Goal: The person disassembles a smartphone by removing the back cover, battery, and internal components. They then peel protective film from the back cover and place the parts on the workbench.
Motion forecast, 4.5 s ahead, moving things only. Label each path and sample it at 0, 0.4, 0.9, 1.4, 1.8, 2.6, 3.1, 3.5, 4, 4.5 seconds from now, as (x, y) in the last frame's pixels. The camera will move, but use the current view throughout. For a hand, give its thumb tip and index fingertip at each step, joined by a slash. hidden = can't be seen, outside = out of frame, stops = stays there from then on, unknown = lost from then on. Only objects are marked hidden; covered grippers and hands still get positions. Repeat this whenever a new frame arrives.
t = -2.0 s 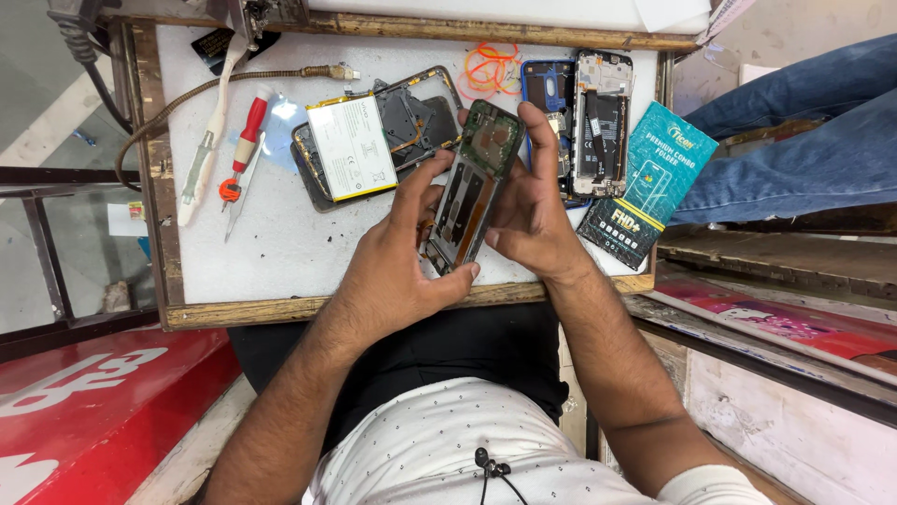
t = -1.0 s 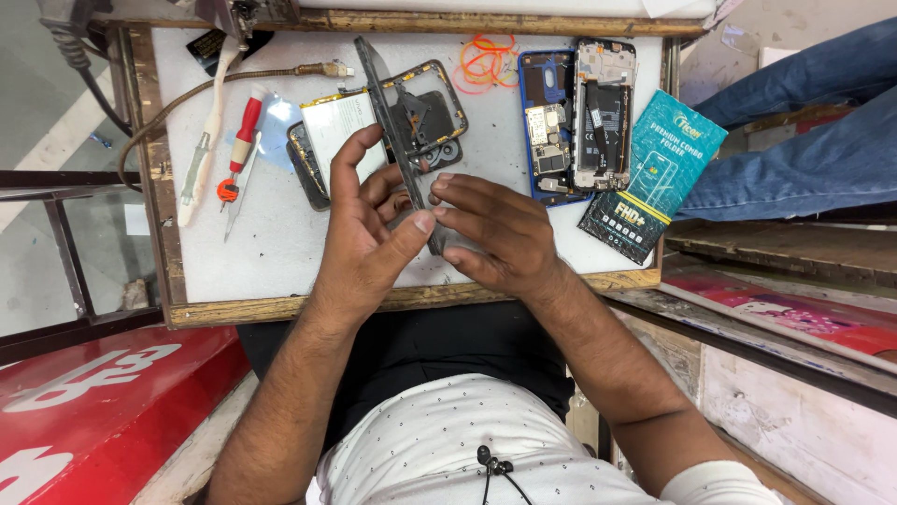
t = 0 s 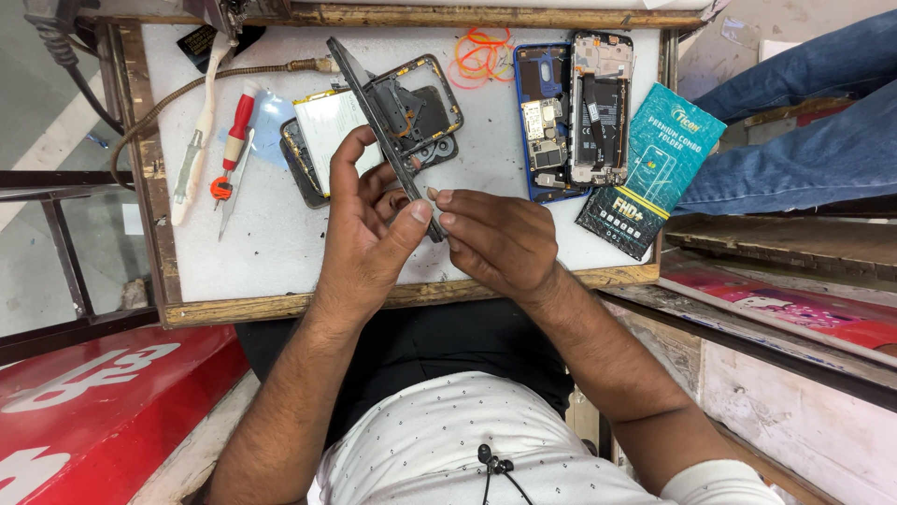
phone mid-frame with circuit board: (385, 140) (413, 155) (459, 180) (448, 181) (426, 181) (377, 178) (365, 175) (358, 179) (336, 191) (353, 128)
display panel with orange flex cable: (390, 140) (420, 157) (489, 191) (486, 197) (480, 195) (469, 186) (469, 187) (465, 195) (466, 209) (457, 186)
left hand: (423, 207)/(373, 130) (457, 240)/(398, 140) (461, 273)/(431, 153) (437, 278)/(403, 142) (426, 270)/(381, 129) (367, 248)/(340, 118) (328, 253)/(309, 121) (303, 253)/(300, 133) (259, 220)/(301, 139) (317, 162)/(283, 109)
right hand: (442, 233)/(446, 215) (482, 213)/(480, 160) (480, 238)/(491, 125) (497, 234)/(489, 122) (506, 218)/(471, 138) (500, 200)/(441, 162) (506, 202)/(436, 160) (507, 208)/(429, 165) (517, 261)/(446, 155) (476, 244)/(454, 123)

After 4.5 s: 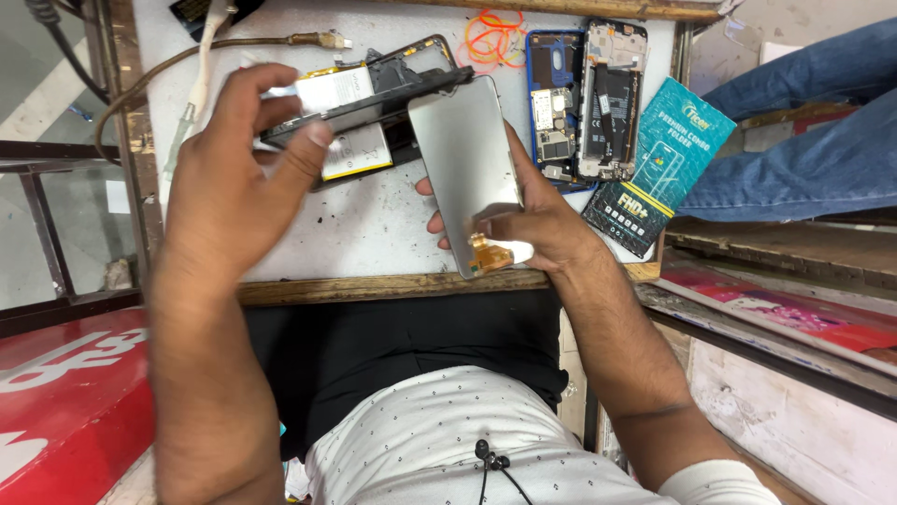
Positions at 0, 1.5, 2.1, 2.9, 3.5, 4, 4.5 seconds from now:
phone mid-frame with circuit board: (367, 107) (379, 92) (390, 99) (343, 118) (347, 156) stops
display panel with orange flex cable: (468, 174) (465, 187) (466, 187) (478, 176) (488, 161) stops
left hand: (329, 140)/(294, 82) (401, 155)/(416, 135) (337, 108)/(360, 105) (314, 131)/(312, 107) (313, 163)/(323, 146) (305, 164)/(322, 150) (301, 160)/(320, 146)
right hand: (485, 235)/(468, 110) (490, 247)/(459, 125) (497, 245)/(466, 127) (485, 228)/(470, 124) (533, 144)/(468, 116) (574, 140)/(465, 121) (575, 149)/(466, 127)

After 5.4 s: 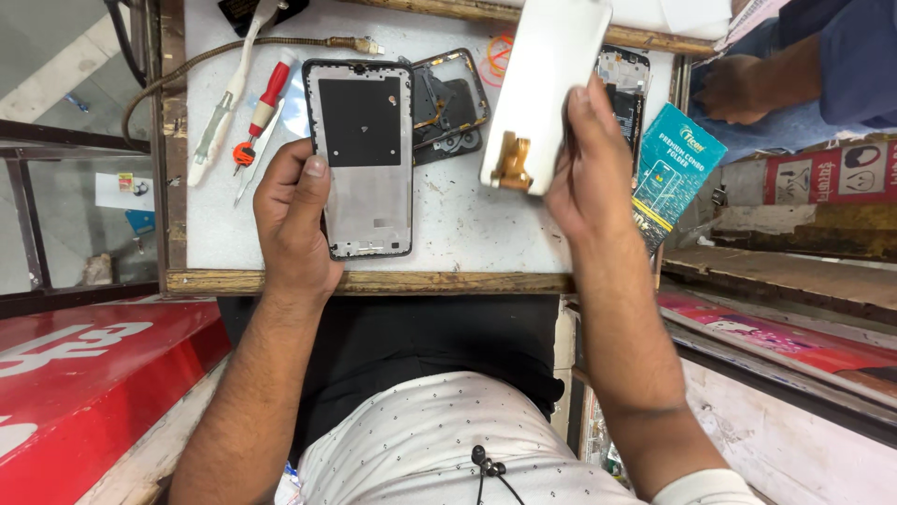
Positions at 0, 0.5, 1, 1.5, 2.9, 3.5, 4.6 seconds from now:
phone mid-frame with circuit board: (362, 159) (358, 160) (386, 166) (388, 170) (448, 263) (453, 239) (463, 227)
display panel with orange flex cable: (544, 90) (523, 73) stops
left hand: (314, 164)/(339, 152) (309, 163)/(334, 146) (341, 168)/(361, 146) (340, 179)/(386, 131) (440, 279)/(445, 252) (452, 245)/(425, 223) (226, 159)/(216, 150)
right hand: (582, 94)/(560, 58) (582, 66)/(600, 10) (458, 237)/(453, 195) (444, 252)/(437, 194) (480, 264)/(490, 222) (504, 253)/(510, 236) (513, 248)/(517, 199)

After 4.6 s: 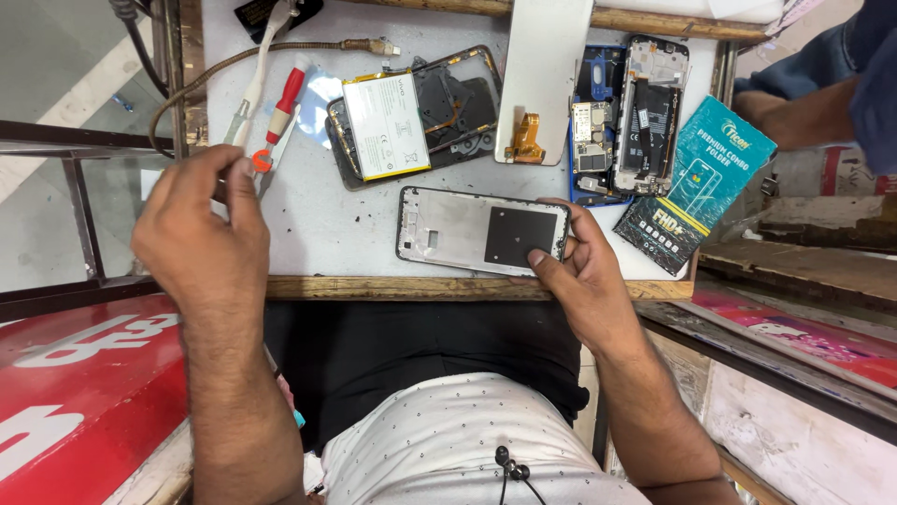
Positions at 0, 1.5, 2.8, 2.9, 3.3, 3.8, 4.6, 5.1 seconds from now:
phone mid-frame with circuit board: (482, 233) (457, 233) (458, 235) (460, 236) (447, 259) stops
left hand: (249, 168)/(239, 160) outside (347, 218)/(332, 206) (343, 226)/(334, 205) (390, 221)/(383, 209) (400, 212)/(389, 199) (414, 212)/(405, 201) (421, 216)/(413, 208)
right hand: (533, 256)/(537, 205) (522, 240)/(518, 212) (521, 240)/(516, 215) (525, 250)/(520, 217) (504, 296)/(499, 257) stops

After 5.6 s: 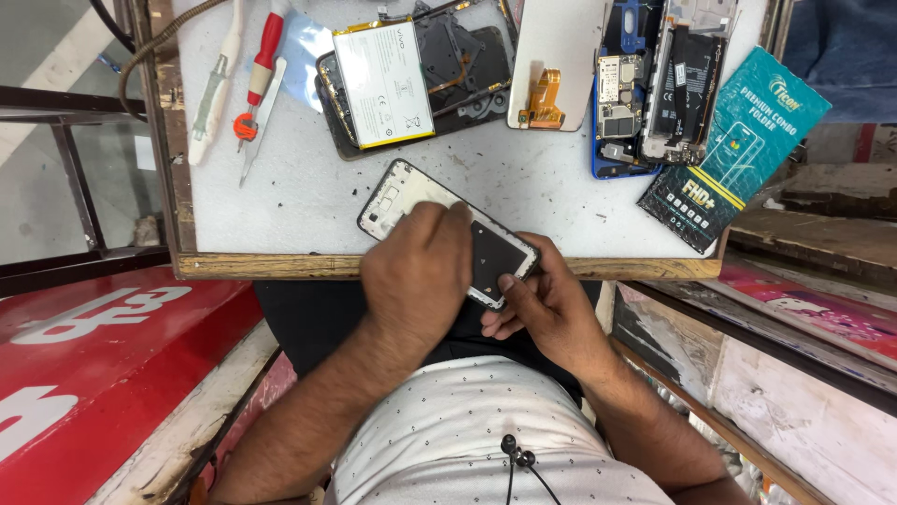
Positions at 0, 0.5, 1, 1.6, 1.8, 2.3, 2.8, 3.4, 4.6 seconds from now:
left hand: (453, 213)/(448, 202) (445, 203)/(436, 203) (437, 191)/(431, 184) (433, 183)/(426, 181) (490, 230)/(485, 221) (463, 207)/(452, 215) (526, 259)/(526, 242) (523, 271)/(523, 244) (526, 268)/(531, 242)

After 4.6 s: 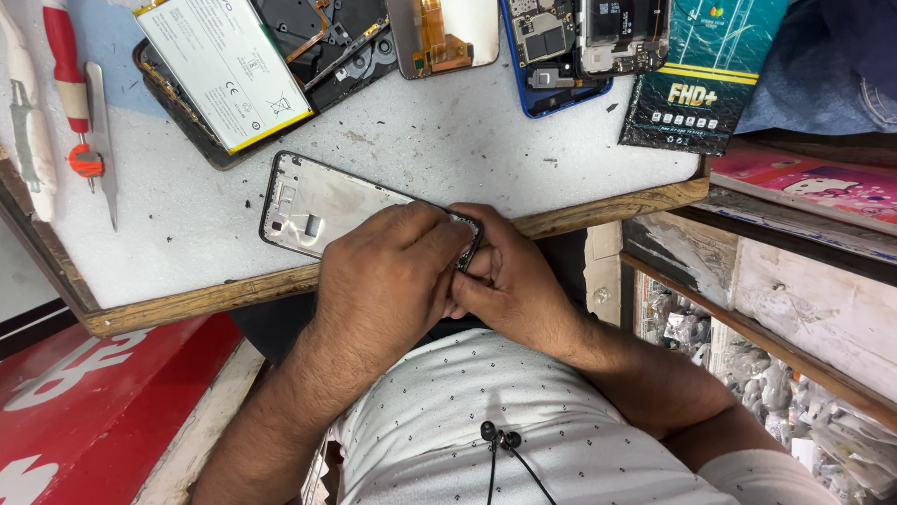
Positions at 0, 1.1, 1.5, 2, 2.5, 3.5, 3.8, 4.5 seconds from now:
phone mid-frame with circuit board: (367, 220) (372, 213) (372, 214) (374, 215) (374, 213) (360, 222) (348, 211) (359, 215)
left hand: (463, 258)/(461, 228) (473, 253)/(476, 226) (476, 257)/(474, 229) (477, 247)/(475, 224) (478, 242)/(473, 224) (396, 192)/(381, 184) (358, 166)/(356, 149) (386, 160)/(368, 158)
right hand: (455, 277)/(450, 212) (459, 274)/(454, 214) (459, 277)/(456, 216) (455, 274)/(455, 219) (458, 272)/(456, 216) (481, 218)/(475, 177) (450, 148)/(441, 126) (552, 143)/(558, 123)

